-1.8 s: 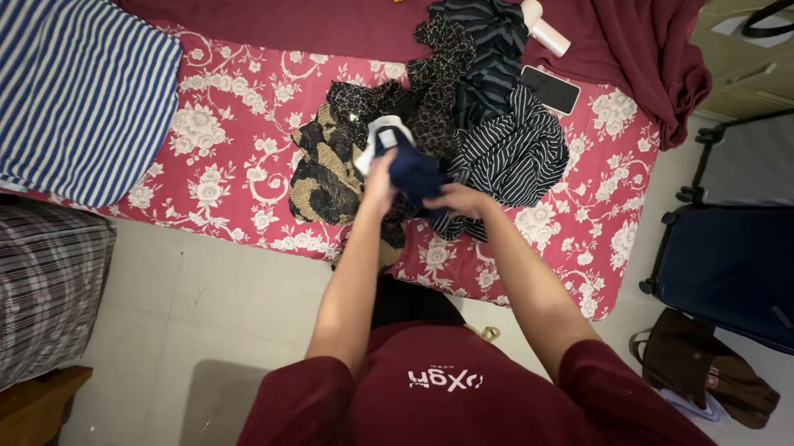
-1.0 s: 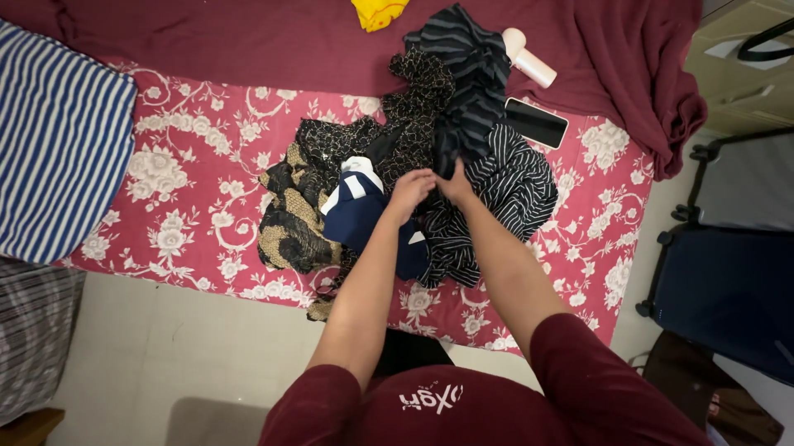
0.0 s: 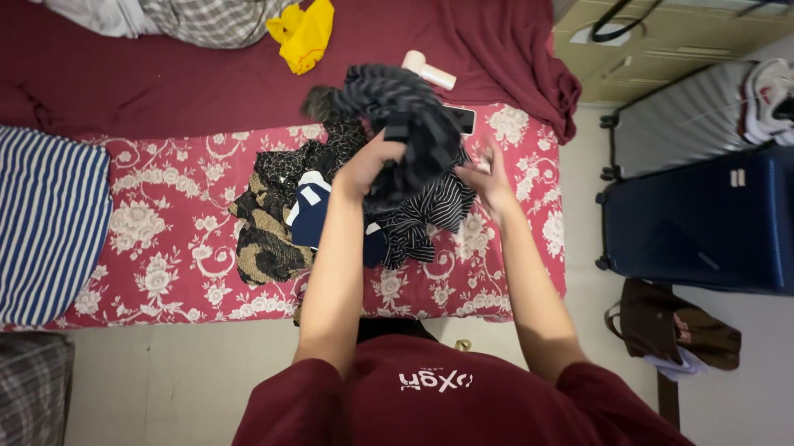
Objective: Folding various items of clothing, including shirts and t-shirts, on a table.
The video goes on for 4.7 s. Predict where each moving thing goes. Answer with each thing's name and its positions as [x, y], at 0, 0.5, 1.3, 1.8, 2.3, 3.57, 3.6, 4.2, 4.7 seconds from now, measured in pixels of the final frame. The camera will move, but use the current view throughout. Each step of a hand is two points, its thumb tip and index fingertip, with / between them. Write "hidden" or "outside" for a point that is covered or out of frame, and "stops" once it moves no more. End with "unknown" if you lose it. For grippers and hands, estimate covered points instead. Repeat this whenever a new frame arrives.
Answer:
black and grey striped long-sleeve dress: [407, 130] [516, 157] outside outside outside outside outside outside outside
left hand: [401, 142]/[416, 128] [475, 75]/[493, 75] outside outside outside outside outside outside outside
right hand: [460, 171]/[480, 136] [653, 155]/[610, 121] outside outside outside outside outside outside outside

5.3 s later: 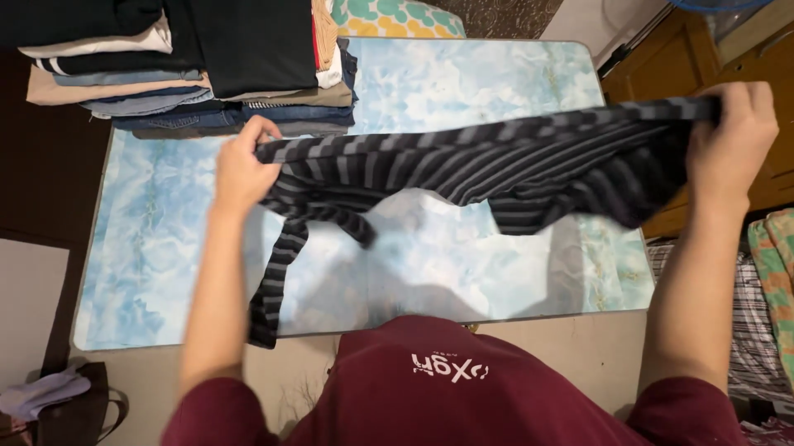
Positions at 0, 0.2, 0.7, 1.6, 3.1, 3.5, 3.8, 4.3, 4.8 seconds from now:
black and grey striped long-sleeve dress: [453, 165] [441, 170] [407, 135] [416, 146] [407, 216] [425, 204] [426, 204] [424, 183] [422, 184]
left hand: [272, 146]/[266, 131] [246, 162]/[247, 134] [155, 102]/[156, 89] [237, 218]/[247, 195] [314, 277]/[313, 265] [394, 160]/[390, 144] [413, 162]/[409, 152] [392, 145]/[383, 133] [365, 138]/[354, 123]
right hand: [716, 134]/[707, 113] [735, 116]/[733, 93] [702, 88]/[698, 100] [627, 168]/[614, 166] [602, 252]/[612, 253] [525, 152]/[533, 128] [451, 169]/[442, 127] [541, 121]/[535, 121] [563, 123]/[573, 105]

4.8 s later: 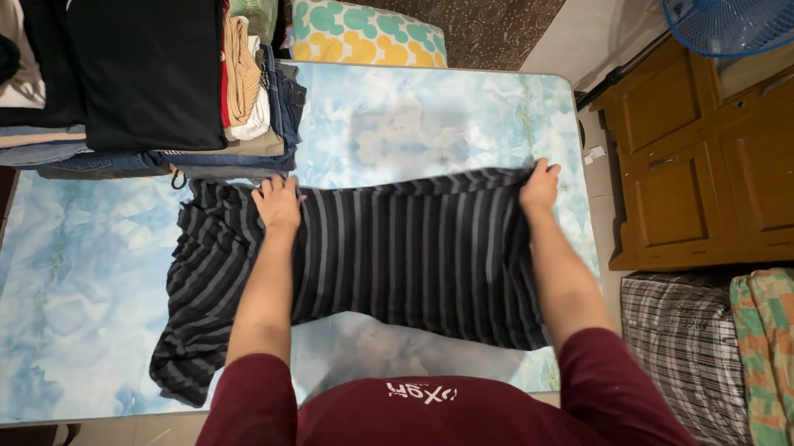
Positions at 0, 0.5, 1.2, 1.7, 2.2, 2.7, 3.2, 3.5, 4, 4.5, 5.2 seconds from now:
black and grey striped long-sleeve dress: [366, 254] [367, 264] [381, 258] [358, 284] [333, 322] [336, 306] [333, 314] [324, 349] outside outside outside
left hand: [304, 198]/[292, 180] [355, 260]/[350, 234] [201, 319]/[165, 319] [192, 345]/[197, 325] [168, 346]/[169, 321] [202, 333]/[192, 324] [97, 352]/[107, 334] [165, 364]/[157, 338] outside/[21, 367] outside [153, 441]/[122, 401]
right hand: [526, 186]/[538, 166] [474, 240]/[493, 220] [302, 283]/[301, 269] [239, 348]/[249, 336] [193, 347]/[205, 334] [195, 343]/[202, 328] [229, 390]/[221, 364] [165, 363]/[160, 336] outside outside [47, 405]/[55, 353]

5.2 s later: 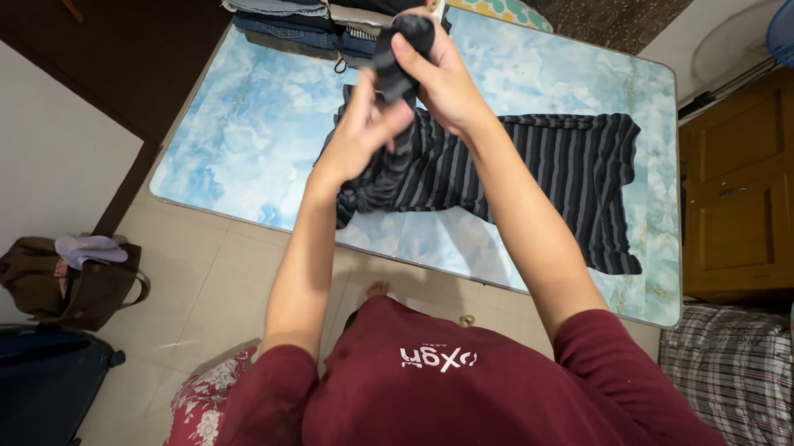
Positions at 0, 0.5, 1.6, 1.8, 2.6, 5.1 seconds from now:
black and grey striped long-sleeve dress: [471, 167] [468, 173] [471, 173] [471, 174] [483, 187] [479, 188]
left hand: [413, 123]/[398, 94] [376, 51]/[365, 46] [393, 181]/[383, 113] [352, 174]/[348, 152] [293, 221]/[293, 209] outside
right hand: [397, 47]/[402, 25] [382, 72]/[398, 44] [390, 91]/[400, 69] [436, 84]/[436, 78] [517, 251]/[514, 238] outside

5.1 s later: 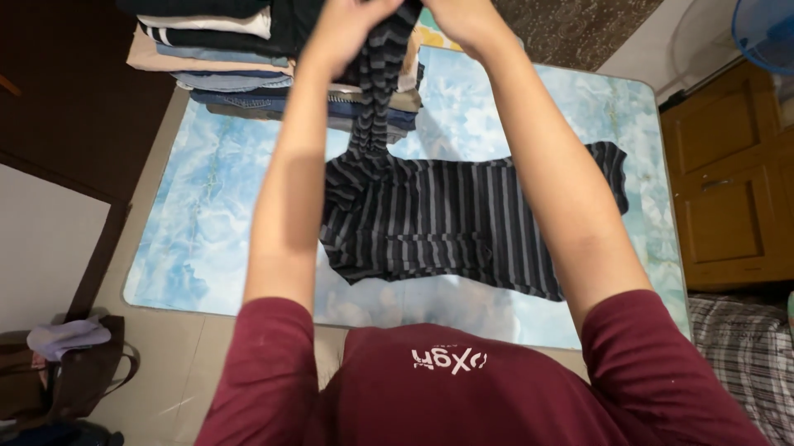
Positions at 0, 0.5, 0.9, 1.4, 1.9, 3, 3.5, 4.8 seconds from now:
black and grey striped long-sleeve dress: [462, 217] [456, 211] [450, 205] [463, 220] [452, 238] [441, 233] [443, 226] [437, 227]

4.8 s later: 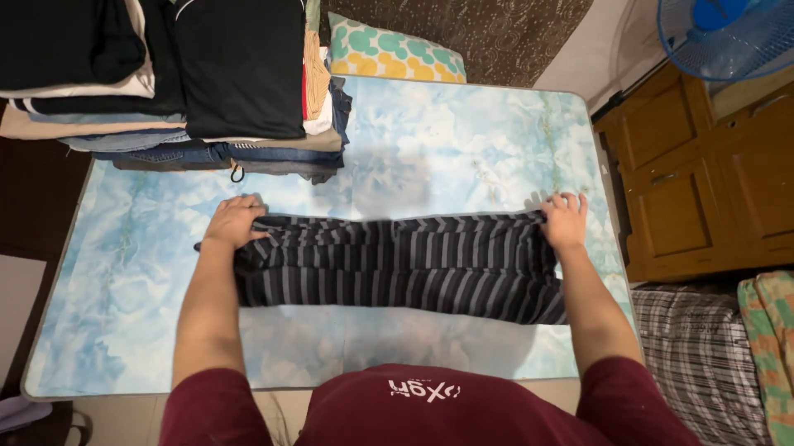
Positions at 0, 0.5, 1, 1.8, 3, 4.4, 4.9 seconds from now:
black and grey striped long-sleeve dress: [397, 263] [396, 260] [391, 265] [386, 270] [343, 271] [341, 273] [335, 273]
left hand: [263, 238]/[260, 217] [246, 249]/[254, 241] [393, 268]/[396, 241] [384, 263]/[383, 235] [385, 253]/[380, 242] [410, 251]/[388, 243] [413, 297]/[412, 279]
right hand: [546, 225]/[543, 212] [551, 278]/[547, 266] [497, 249]/[507, 226] [524, 272]/[565, 275] [409, 272]/[408, 259] [400, 274]/[407, 267] [409, 316]/[409, 278]

